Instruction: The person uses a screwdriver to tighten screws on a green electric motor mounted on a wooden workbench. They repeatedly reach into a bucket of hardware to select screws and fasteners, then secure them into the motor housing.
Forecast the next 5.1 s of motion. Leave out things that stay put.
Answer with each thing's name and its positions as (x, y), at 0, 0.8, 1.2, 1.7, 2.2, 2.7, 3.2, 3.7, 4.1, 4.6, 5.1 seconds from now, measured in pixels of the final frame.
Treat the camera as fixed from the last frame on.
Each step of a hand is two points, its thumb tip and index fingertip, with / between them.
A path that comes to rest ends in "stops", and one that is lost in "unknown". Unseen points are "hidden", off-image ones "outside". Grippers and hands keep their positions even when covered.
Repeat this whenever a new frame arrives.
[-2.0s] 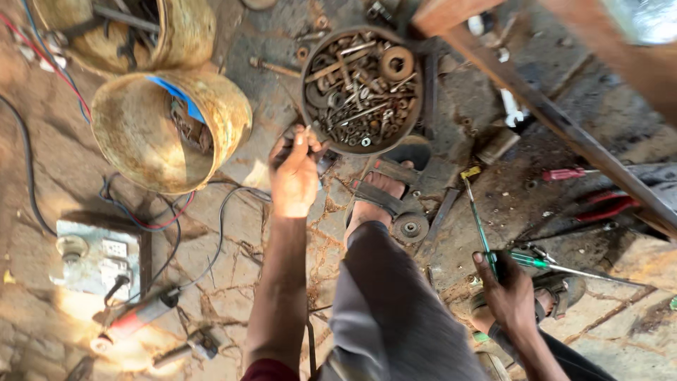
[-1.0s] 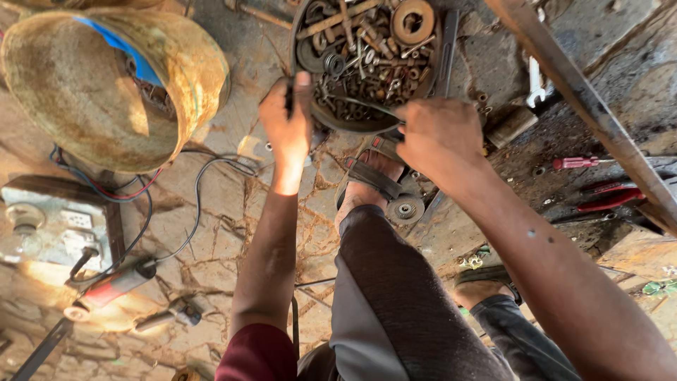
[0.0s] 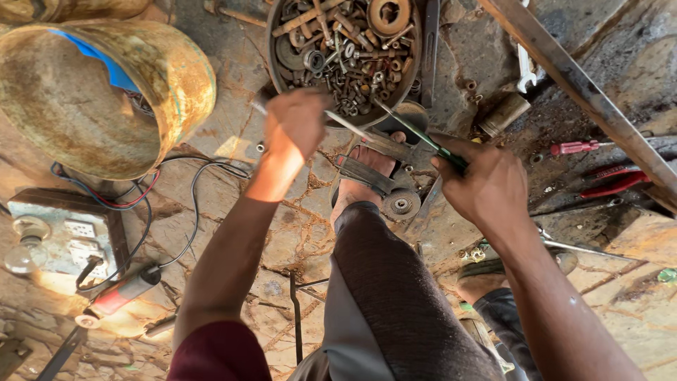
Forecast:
green-handled screwdriver: (423, 138) (378, 113) (391, 124) (426, 130) (439, 160) (527, 202) outside outside outside outside outside
long silver bolt: (345, 124) (315, 99) (316, 97) (351, 61) (339, 83) stops
small brass screw: hidden hidden hidden hidden hidden (314, 126) (505, 274) hidden hidden hidden hidden
left hand: (315, 104)/(328, 100) (320, 124)/(311, 146) (323, 108)/(321, 123) (326, 99)/(326, 101) (321, 106)/(320, 101) (309, 136)/(310, 133) outside/(264, 368) unknown
right hand: (443, 158)/(437, 141) (394, 131)/(385, 119) (395, 133)/(399, 119) (445, 151)/(439, 133) (449, 181)/(451, 164) (508, 235)/(502, 242) outside outside outside outside outside

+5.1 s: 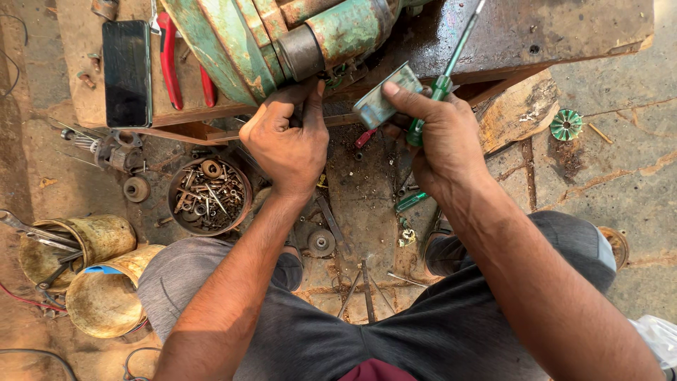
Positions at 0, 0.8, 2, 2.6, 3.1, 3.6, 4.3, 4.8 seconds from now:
green-handled screwdriver: (446, 74) (559, 29) (381, 149) (389, 146) (364, 116) (370, 182) (419, 196) (426, 197)
long silver bolt: (215, 199) (215, 199) (215, 199) (215, 199) (215, 199) (215, 199) (253, 183) (238, 172)
small brass screw: hidden (349, 113) hidden hidden hidden (88, 172) hidden hidden
teal terminal box cover: (387, 96) (484, 28) hidden hidden hidden hidden hidden hidden
left hand: (319, 87)/(311, 85) (351, 127)/(348, 118) (339, 152)/(338, 153) (340, 144)/(340, 164) (335, 139)/(344, 153) (73, 164)/(102, 180) (252, 208)/(253, 209) (241, 176)/(247, 183)
right hand: (393, 88)/(398, 94) (521, 10)/(517, 30) (349, 155)/(358, 147) (357, 153)/(367, 151) (343, 158)/(346, 145) (386, 195)/(391, 177) (430, 203)/(430, 191) (437, 204)/(437, 191)

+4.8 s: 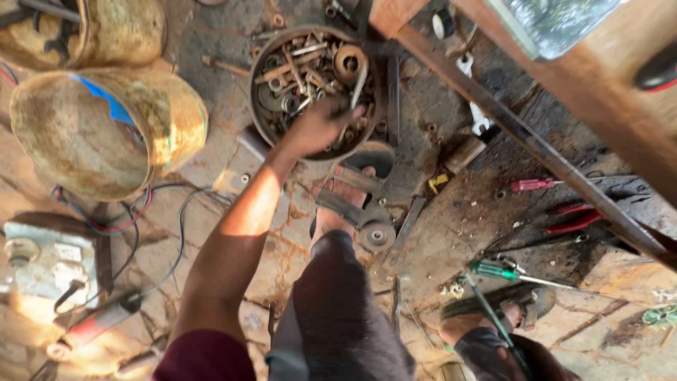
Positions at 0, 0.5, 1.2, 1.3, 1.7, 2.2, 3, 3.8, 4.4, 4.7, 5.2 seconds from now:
green-handled screwdriver: (497, 323) (496, 316) (498, 305) (498, 305) (495, 305) (493, 303) (493, 319) (429, 362) outside outside outside
long silver bolt: (359, 85) (289, 63) (293, 51) (295, 48) (298, 78) stops
small brass screw: hidden hidden hidden hidden hidden hidden (310, 108) hidden outside outside outside
left hand: (362, 105)/(354, 109) (309, 70)/(311, 73) (298, 82)/(287, 76) (299, 82)/(289, 72) (333, 109)/(336, 99) (325, 109)/(330, 98) (301, 96)/(302, 92) unknown
right hand: (503, 348)/(514, 333) (493, 345)/(499, 333) (500, 339)/(508, 331) (499, 339)/(507, 332) (501, 339)/(510, 331) (501, 339)/(513, 328) (499, 349)/(512, 335) outside/(453, 378) outside outside outside

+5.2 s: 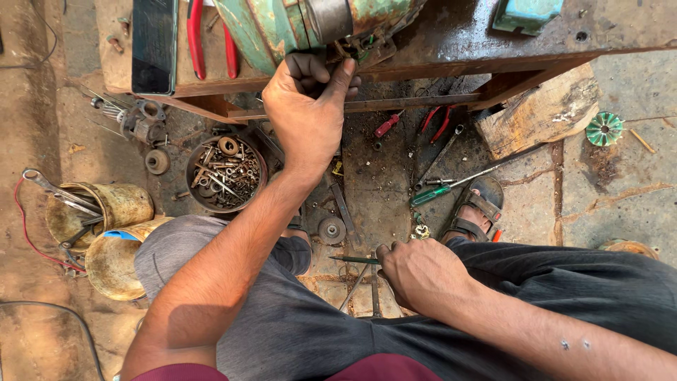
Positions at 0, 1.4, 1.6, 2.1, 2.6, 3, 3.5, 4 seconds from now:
left hand: (347, 63)/(328, 76) (348, 59)/(341, 78) (339, 60)/(358, 70) (332, 64)/(343, 64) (346, 55)/(348, 65) (342, 52)/(355, 63) (355, 48)/(358, 58) (353, 51)/(355, 57)

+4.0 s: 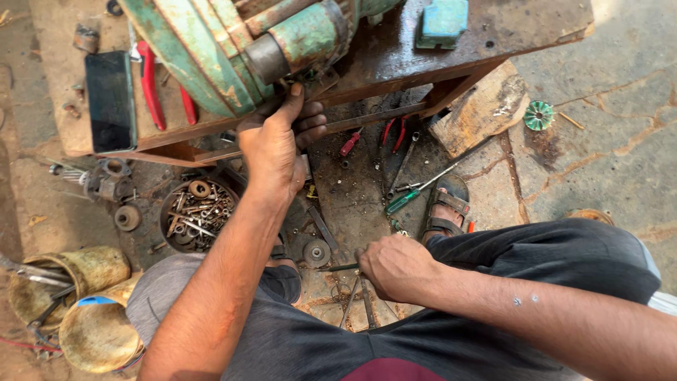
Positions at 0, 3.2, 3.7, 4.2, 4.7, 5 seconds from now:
green-handled screwdriver: (352, 267) (362, 243) (400, 229) (441, 233) (452, 237) (447, 231)
left hand: (298, 87)/(301, 93) (111, 234)/(108, 235) (229, 225)/(232, 225) (248, 236)/(247, 234) (243, 240)/(253, 224) (237, 249)/(241, 247)
right hand: (370, 264)/(385, 264) (375, 244)/(368, 229) (410, 232)/(407, 215) (458, 235)/(450, 219) (467, 234)/(457, 224) (463, 234)/(460, 219)

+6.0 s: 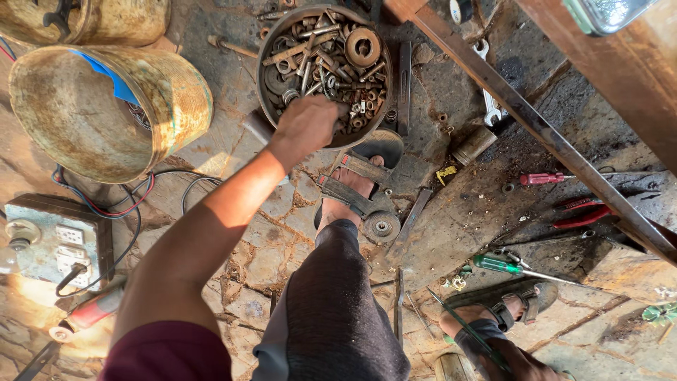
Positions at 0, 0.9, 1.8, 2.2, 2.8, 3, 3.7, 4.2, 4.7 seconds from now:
green-handled screwdriver: (471, 331) (500, 326) (380, 160) (380, 143) (370, 135) (373, 156) (353, 161) (359, 161) (391, 124)
left hand: (320, 119)/(330, 118) (321, 125)/(322, 125) (328, 129)/(330, 116) (331, 130)/(332, 119) (328, 131)/(330, 116) (331, 130)/(334, 117) (336, 125)/(330, 115) (332, 135)/(334, 122) (332, 134)/(333, 121)
right hand: (484, 359)/(493, 335) (498, 330)/(506, 318) (359, 171)/(398, 172) (376, 152)/(390, 143) (347, 169)/(384, 157) (369, 176)/(395, 174) (364, 182)/(359, 166) (356, 171)/(361, 168) (398, 140)/(411, 131)

